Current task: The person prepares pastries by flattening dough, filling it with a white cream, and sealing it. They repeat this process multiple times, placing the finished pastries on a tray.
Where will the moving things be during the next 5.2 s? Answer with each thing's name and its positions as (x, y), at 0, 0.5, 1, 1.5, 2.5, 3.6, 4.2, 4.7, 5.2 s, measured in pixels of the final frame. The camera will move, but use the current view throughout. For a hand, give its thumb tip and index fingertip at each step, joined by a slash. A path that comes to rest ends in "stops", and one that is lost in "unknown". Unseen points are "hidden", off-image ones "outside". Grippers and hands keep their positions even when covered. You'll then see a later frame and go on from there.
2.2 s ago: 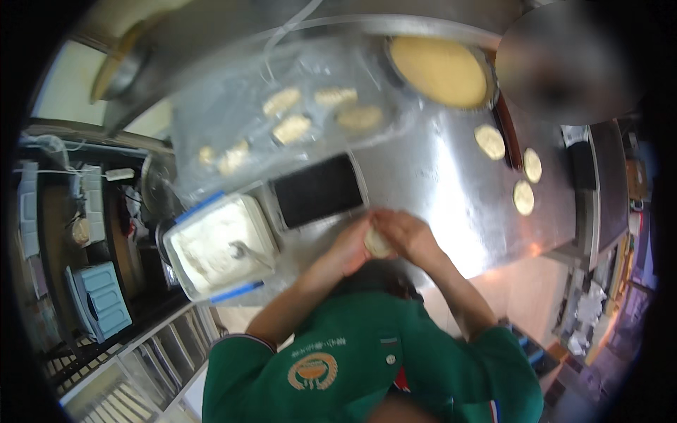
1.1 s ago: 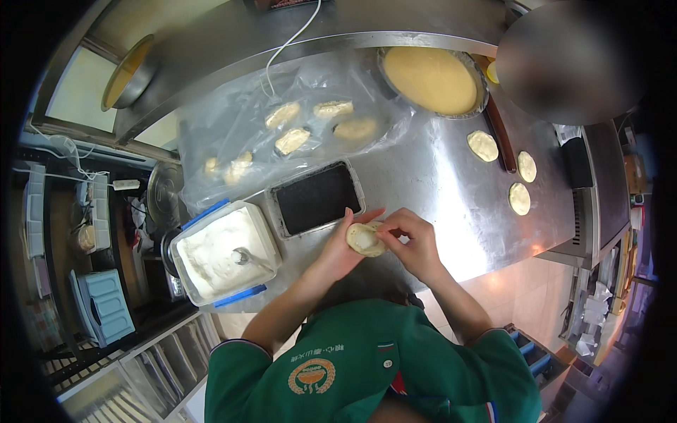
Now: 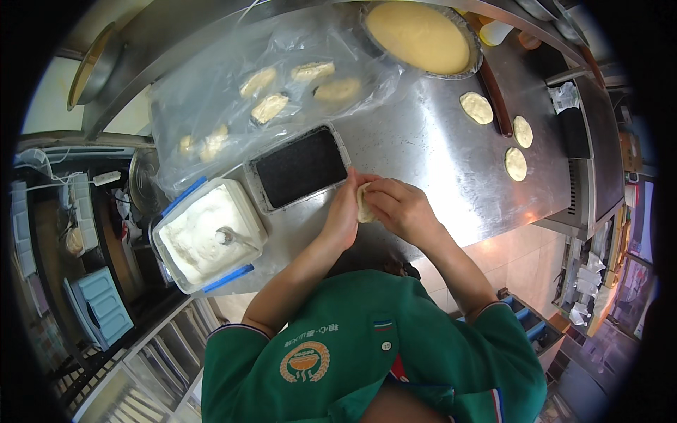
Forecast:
sesame-coated filled dough pastry: (366, 203) (367, 205) (368, 197) (366, 206) (369, 224) (339, 229) (343, 228) (350, 210) (365, 215)
left hand: (348, 169)/(378, 180) (348, 161)/(385, 180) (345, 163)/(379, 176) (342, 162)/(383, 183) (348, 172)/(390, 191) (279, 218)/(347, 193) (265, 183)/(329, 203) (266, 160)/(330, 176) (287, 167)/(358, 184)
right hand: (375, 205)/(370, 197) (374, 209)/(371, 202) (381, 206)/(372, 195) (377, 223)/(366, 215) (395, 239)/(378, 231) (351, 239)/(363, 230) (363, 242)/(381, 230) (372, 236)/(393, 229) (384, 254)/(416, 196)

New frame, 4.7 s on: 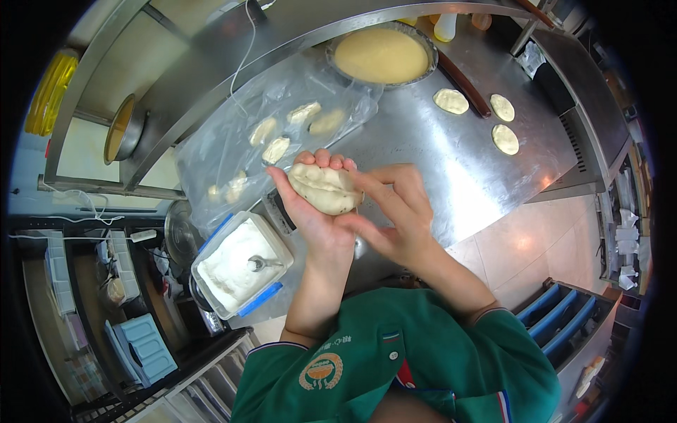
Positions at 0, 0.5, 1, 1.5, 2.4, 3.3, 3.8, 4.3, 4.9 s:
sesame-coated filled dough pastry: (326, 188) (335, 187) (345, 209) (337, 234) (339, 188) (311, 175) (305, 168) (309, 174) (315, 193)
left hand: (265, 169)/(307, 167) (275, 166)/(319, 162) (288, 220)/(354, 173) (354, 246)/(344, 194) (339, 179)/(343, 176) (290, 208)/(276, 197) (306, 182)/(292, 173) (303, 201)/(284, 190) (294, 211)/(273, 202)
right hand: (348, 205)/(356, 189) (351, 207)/(356, 154) (349, 224)/(323, 179) (349, 248)/(326, 214) (344, 193)/(332, 147) (313, 171)/(304, 168) (307, 183)/(304, 171) (313, 188)/(307, 169) (327, 194)/(313, 195)

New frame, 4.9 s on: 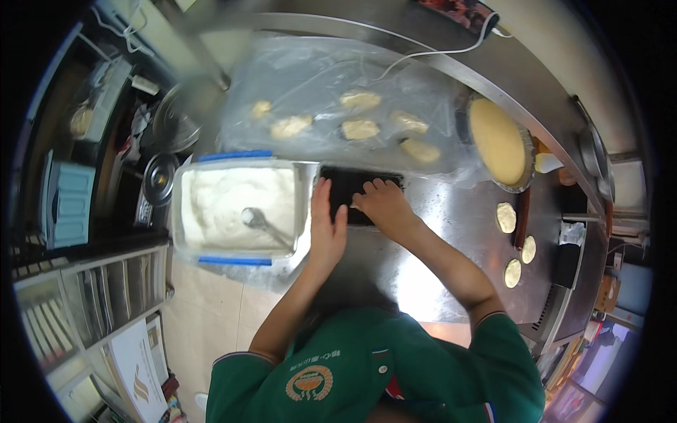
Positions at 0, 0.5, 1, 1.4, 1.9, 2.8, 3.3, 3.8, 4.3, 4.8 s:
sesame-coated filled dough pastry: (365, 201) (388, 185) (398, 189) (283, 121) (297, 94) stops
round dough wrapper: (513, 273) (513, 273) (513, 273) (513, 273) (513, 273) (513, 273) (510, 274) (443, 247) (428, 242) (455, 245)
clear plastic sheet: (354, 111) (354, 111) (354, 111) (355, 72) (344, 123) (350, 108) stops
left hand: (342, 207)/(328, 181) (382, 209)/(365, 188) (249, 130)/(227, 104) (230, 19)/(240, 12) (232, 151)/(229, 153) (332, 187)/(339, 164) (407, 267)/(414, 232) (434, 256)/(447, 230) (417, 228)/(416, 221) (426, 218)/(431, 217)
right hand: (372, 210)/(361, 201) (386, 190)/(388, 178) (406, 185)/(399, 173) (283, 123)/(285, 113) (368, 133)/(367, 110) (513, 269)/(515, 280) (513, 276)/(514, 277) (455, 249)/(467, 238) (415, 263)/(444, 234) (460, 257)/(464, 239)

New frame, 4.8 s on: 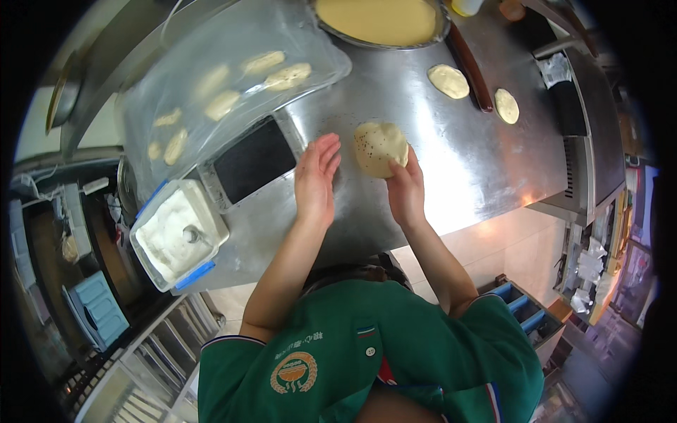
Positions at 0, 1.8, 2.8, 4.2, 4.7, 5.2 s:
round dough wrapper: (380, 149) (163, 268) (157, 256) (161, 251) (164, 243) (159, 249)
metal spoon: (199, 237) (187, 219) (188, 225) (165, 232) (167, 221) (189, 206)
left hand: (312, 142)/(328, 135) (149, 272)/(151, 251) (144, 257)/(143, 239) (149, 252)/(148, 232) (149, 242)/(149, 221) (145, 249)/(146, 230)
right hand: (392, 159)/(392, 135) (184, 207)/(186, 209) (185, 219)/(187, 218) (162, 231)/(162, 230) (167, 228)/(166, 223) (190, 213)/(192, 208)

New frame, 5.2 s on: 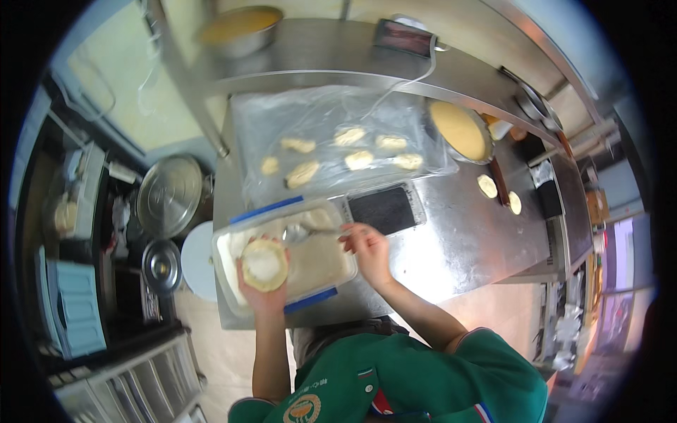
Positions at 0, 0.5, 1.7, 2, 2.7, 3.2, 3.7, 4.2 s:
round dough wrapper: (264, 264) (367, 249) (423, 230) (422, 229) (416, 238) (415, 246) (416, 252) (415, 261)
metal spoon: (314, 232) (295, 258) stops
left hand: (239, 259)/(254, 237) (342, 232)/(365, 220) (410, 215)/(422, 209) (411, 213)/(424, 207) (404, 221)/(417, 221) (404, 228)/(415, 230) (405, 233)/(416, 236) (405, 232)/(414, 243)
right hand: (349, 232)/(342, 230) (393, 246)/(395, 237) (435, 219)/(437, 214) (433, 216)/(435, 210) (427, 227)/(426, 222) (426, 232)/(424, 228) (427, 241)/(425, 234) (424, 258)/(422, 252)

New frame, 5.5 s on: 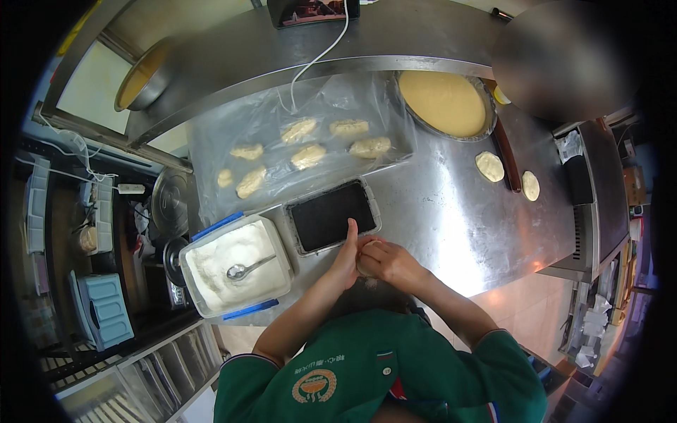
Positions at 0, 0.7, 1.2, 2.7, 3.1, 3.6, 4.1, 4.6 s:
round dough wrapper: (365, 265) (369, 247) (374, 246) (372, 227) (382, 237) (380, 233) (384, 243) (362, 253)
left hand: (348, 219)/(384, 239) (352, 227)/(377, 229) (364, 221)/(384, 229) (344, 197)/(380, 202) (357, 195)/(393, 209) (349, 202)/(381, 211) (345, 212)/(383, 220) (317, 219)/(357, 232)
right hand: (373, 270)/(363, 257) (374, 245)/(373, 240) (379, 246)/(375, 238) (386, 225)/(384, 217) (397, 236)/(395, 230) (407, 234)/(409, 215) (392, 246)/(398, 233) (374, 264)/(383, 249)

